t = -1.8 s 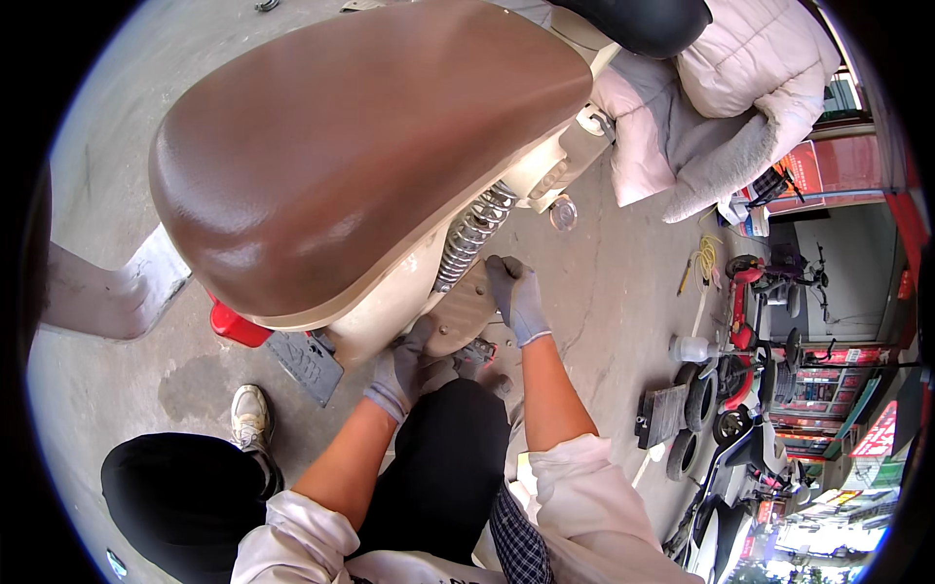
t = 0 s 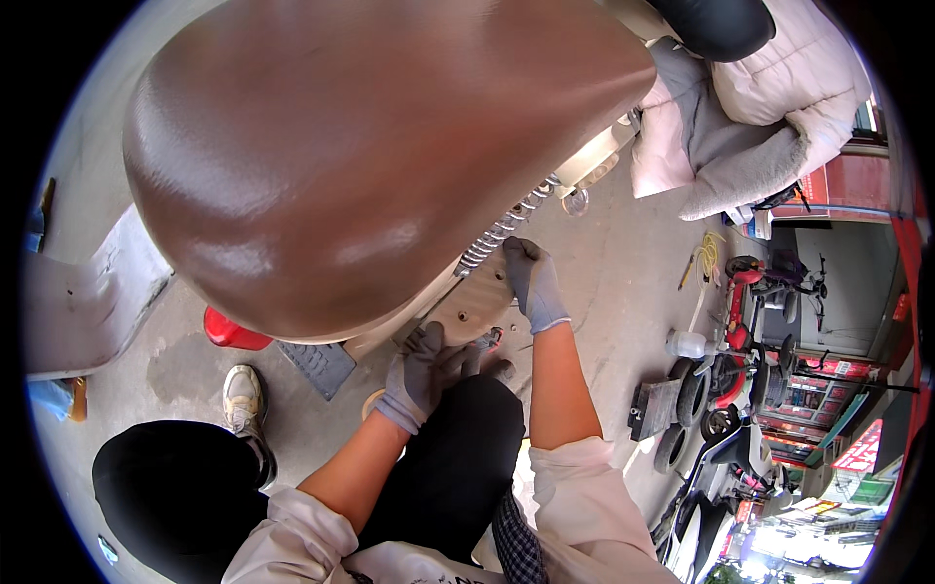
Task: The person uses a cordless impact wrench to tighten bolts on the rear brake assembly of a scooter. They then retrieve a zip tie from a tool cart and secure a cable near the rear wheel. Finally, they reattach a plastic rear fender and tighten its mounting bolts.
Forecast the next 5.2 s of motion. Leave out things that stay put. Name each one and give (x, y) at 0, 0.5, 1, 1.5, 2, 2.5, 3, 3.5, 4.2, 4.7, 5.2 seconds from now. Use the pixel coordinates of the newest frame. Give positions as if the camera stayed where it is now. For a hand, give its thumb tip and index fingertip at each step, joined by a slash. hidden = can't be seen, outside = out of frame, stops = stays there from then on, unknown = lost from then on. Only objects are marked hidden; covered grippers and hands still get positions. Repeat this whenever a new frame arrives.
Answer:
yellow-green spray can: hidden hidden hidden hidden hidden hidden (448, 501) (446, 499) (565, 429) stops
red and black cordless drill with long screwdriver bit: hidden hidden hidden hidden hidden hidden (491, 387) (491, 387) (491, 387) (492, 378) (555, 449)
red and black cordless impact wrench: (479, 350) (479, 350) (479, 350) (479, 350) (479, 350) (479, 350) (479, 350) (479, 350) (479, 350) (469, 351) (463, 361)
left hand: (438, 324)/(451, 319) (436, 328)/(438, 314) (425, 328)/(432, 311) (423, 324)/(432, 307) (424, 320)/(433, 308) (419, 302)/(417, 278) (405, 278)/(405, 270) (386, 258)/(406, 277) (400, 339)/(405, 328) (459, 381)/(434, 372) (438, 391)/(421, 379)
right hand: (510, 241)/(504, 248) (506, 239)/(498, 250) (508, 242)/(504, 258) (502, 237)/(502, 251) (500, 237)/(496, 246) (489, 231)/(480, 243) (518, 454)/(515, 458) (429, 512)/(457, 489) (527, 426)/(526, 428) (466, 395)/(459, 383) (545, 467)/(554, 447)

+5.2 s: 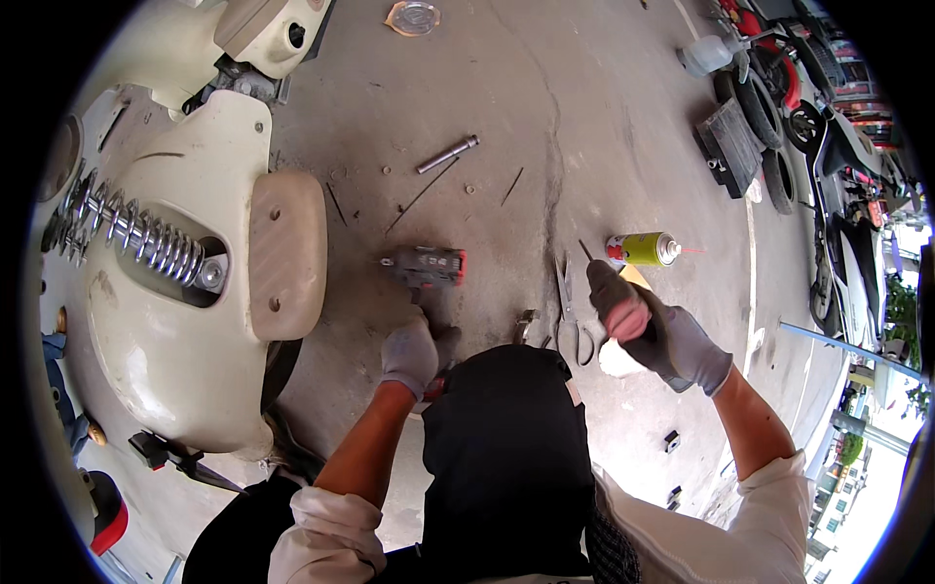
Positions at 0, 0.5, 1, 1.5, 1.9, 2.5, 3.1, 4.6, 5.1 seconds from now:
beige plastic footrest plate: (288, 255) (288, 255) (288, 255) (288, 255) (288, 255) (288, 255) (288, 255) (295, 275) (302, 301)
red and black cordless drill with long screwdriver bit: (625, 310) (635, 251) (610, 254) (559, 218) (546, 229) (737, 264) (698, 431) (94, 271) (81, 303)
red and black cordless impact wrench: (431, 288) (474, 279) (474, 279) (474, 279) (474, 279) hidden hidden hidden hidden
small metal screw: hidden hidden hidden hidden hidden (233, 420) (188, 392) (148, 372) (136, 389)
left hand: (450, 331)/(427, 332) (357, 216)/(358, 208) (385, 204)/(388, 210) (326, 171)/(349, 165) (263, 409)/(285, 371) (197, 425)/(216, 401) (155, 387)/(173, 341) (287, 314)/(309, 302) (295, 311)/(308, 300)
right hand: (632, 338)/(629, 299) (634, 276)/(632, 268) (614, 284)/(618, 286) (558, 258)/(560, 246) (543, 262)/(544, 248) (701, 347)/(682, 314) (643, 475)/(630, 439) (121, 300)/(159, 217) (88, 279)/(104, 230)

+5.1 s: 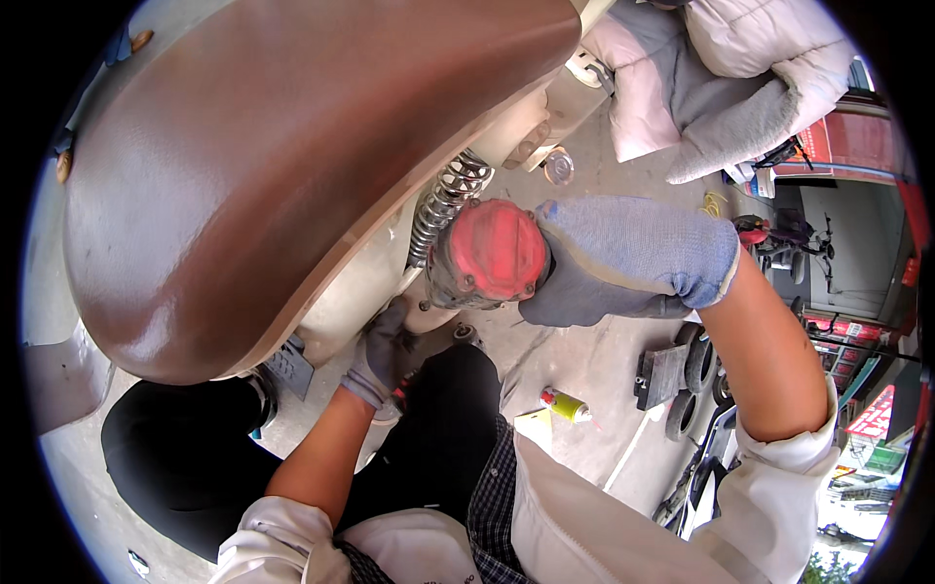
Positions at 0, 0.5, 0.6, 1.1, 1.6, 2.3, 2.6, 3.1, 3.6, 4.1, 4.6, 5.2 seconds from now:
beige plastic footrest plate: (428, 307) (442, 306) (437, 304) (432, 306) (435, 307) (437, 302) (436, 301) (435, 302) (436, 302) (437, 288) (458, 276) (458, 276)
red and black cordless drill with long screwdriver bit: (491, 257) (508, 258) (502, 251) (479, 247) (486, 254) (503, 251) (501, 251) (506, 253) (502, 250) (477, 341) (667, 392) (606, 455)
left hand: (405, 302)/(414, 302) (409, 303)/(417, 296) (407, 304)/(419, 294) (404, 304)/(419, 295) (405, 306)/(416, 296) (407, 304)/(419, 294) (406, 303)/(417, 294) (407, 302)/(419, 294) (406, 303)/(418, 295) (409, 303)/(423, 300) (442, 360)/(450, 354) (442, 314)/(454, 345)
right hand: (559, 305)/(568, 295) (575, 287)/(579, 276) (580, 285)/(582, 274) (580, 281)/(585, 274) (576, 275)/(579, 268) (575, 270)/(585, 259) (569, 275)/(581, 262) (569, 282)/(580, 260) (565, 279)/(578, 263) (542, 278)/(525, 255) (663, 424)/(667, 393) (570, 488)/(573, 460)

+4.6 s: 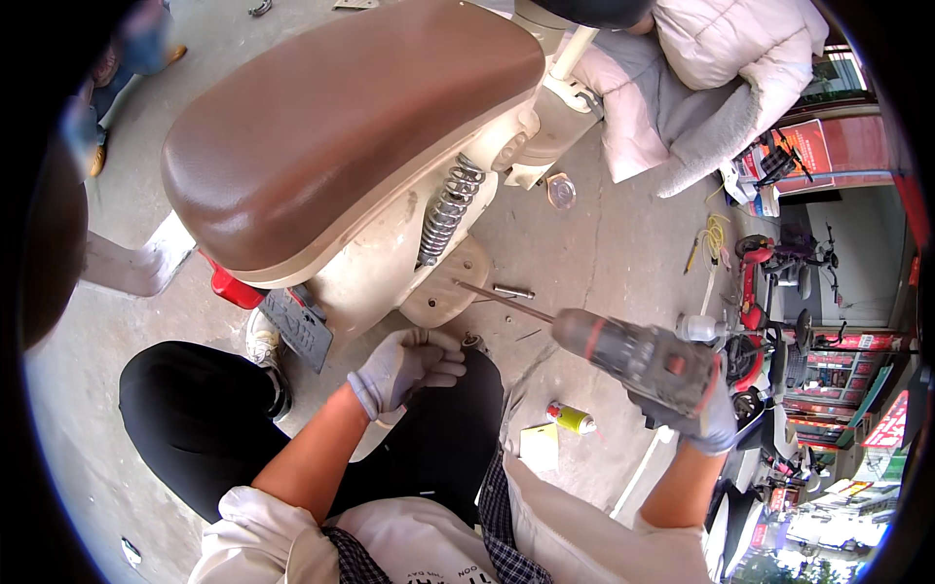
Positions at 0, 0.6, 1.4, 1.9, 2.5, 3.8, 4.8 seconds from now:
red and black cordless drill with long screwdriver bit: (643, 362) (596, 440) (586, 449) (613, 292) (579, 230) (486, 197) (528, 204)
small metal screw: hidden (431, 308) (425, 332) (476, 258) (463, 267) stops
left hand: (436, 349)/(444, 345) (429, 287)/(441, 318) (445, 301)/(445, 332) (453, 317)/(457, 283) (452, 313)/(458, 283) (455, 320)/(459, 291) (459, 318)/(461, 290)
right hand: (642, 394)/(643, 364) (561, 474)/(563, 446) (578, 461)/(583, 433) (607, 331)/(607, 318) (591, 270)/(597, 266) (545, 224)/(544, 216) (567, 229)/(573, 222)

